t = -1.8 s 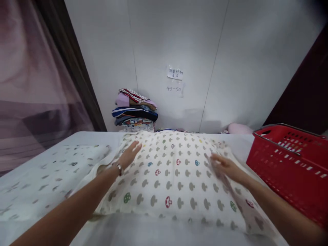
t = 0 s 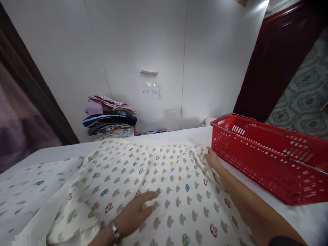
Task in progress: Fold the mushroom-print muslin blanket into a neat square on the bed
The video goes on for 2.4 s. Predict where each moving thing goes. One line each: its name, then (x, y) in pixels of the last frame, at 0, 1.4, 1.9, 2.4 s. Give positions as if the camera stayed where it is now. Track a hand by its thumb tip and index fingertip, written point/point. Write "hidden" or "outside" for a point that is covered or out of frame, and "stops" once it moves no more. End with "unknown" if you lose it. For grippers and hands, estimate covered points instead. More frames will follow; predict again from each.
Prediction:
mushroom-print muslin blanket: (154, 188) (144, 195) stops
left hand: (154, 207)/(157, 196) (154, 189)/(159, 186) (157, 195)/(159, 190) (158, 200)/(161, 195)
right hand: (205, 155)/(204, 147) (175, 178)/(173, 175) (167, 193)/(166, 194) (159, 201)/(157, 204)

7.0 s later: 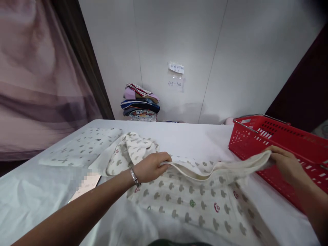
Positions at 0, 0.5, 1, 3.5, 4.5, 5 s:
mushroom-print muslin blanket: (187, 188) (187, 184) (186, 186) (191, 181) (195, 181) (194, 184)
left hand: (170, 165)/(172, 166) (148, 167)/(146, 170) (154, 163)/(149, 169) (162, 142)/(162, 142) (147, 149)/(146, 152) (158, 146)/(157, 144)
right hand: (269, 155)/(266, 155) (270, 166)/(267, 165) (261, 169)/(260, 169) unknown

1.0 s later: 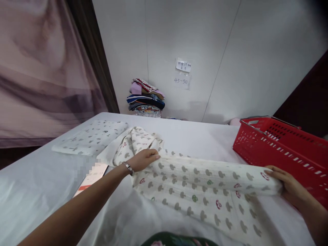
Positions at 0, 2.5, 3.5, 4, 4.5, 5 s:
mushroom-print muslin blanket: (190, 181) (196, 176) (199, 177) (197, 180) (194, 172) (191, 173)
left hand: (160, 156)/(155, 162) (168, 136)/(168, 137) (154, 143)/(153, 145) (164, 140)/(162, 139) (156, 115)/(157, 113) (152, 106)/(151, 107)

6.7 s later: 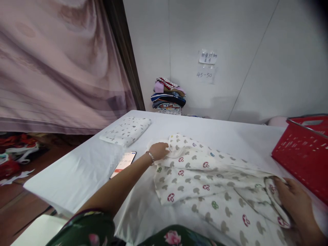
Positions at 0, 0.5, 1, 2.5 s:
left hand: (171, 151)/(170, 150) (175, 161)/(176, 157) (169, 154)/(167, 157) (171, 160)/(169, 157)

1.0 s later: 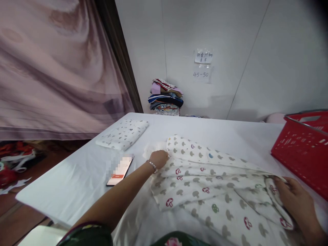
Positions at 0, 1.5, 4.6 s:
mushroom-print muslin blanket: (218, 184) (217, 184) (208, 63)
left hand: (167, 156)/(166, 159) (170, 162)/(168, 159) (117, 46)/(117, 48)
right hand: (276, 178)/(277, 181) (276, 179)/(278, 182) outside

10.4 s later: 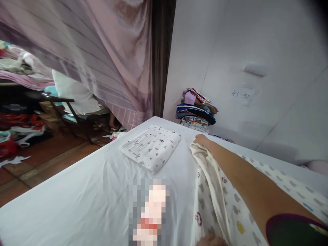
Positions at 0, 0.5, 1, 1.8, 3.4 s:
mushroom-print muslin blanket: (236, 202) (242, 196) (209, 190) (210, 197) (209, 195)
right hand: (193, 139)/(194, 137) (210, 115)/(207, 115) (188, 120)/(189, 120) (179, 151)/(181, 153) (181, 141)/(182, 142)

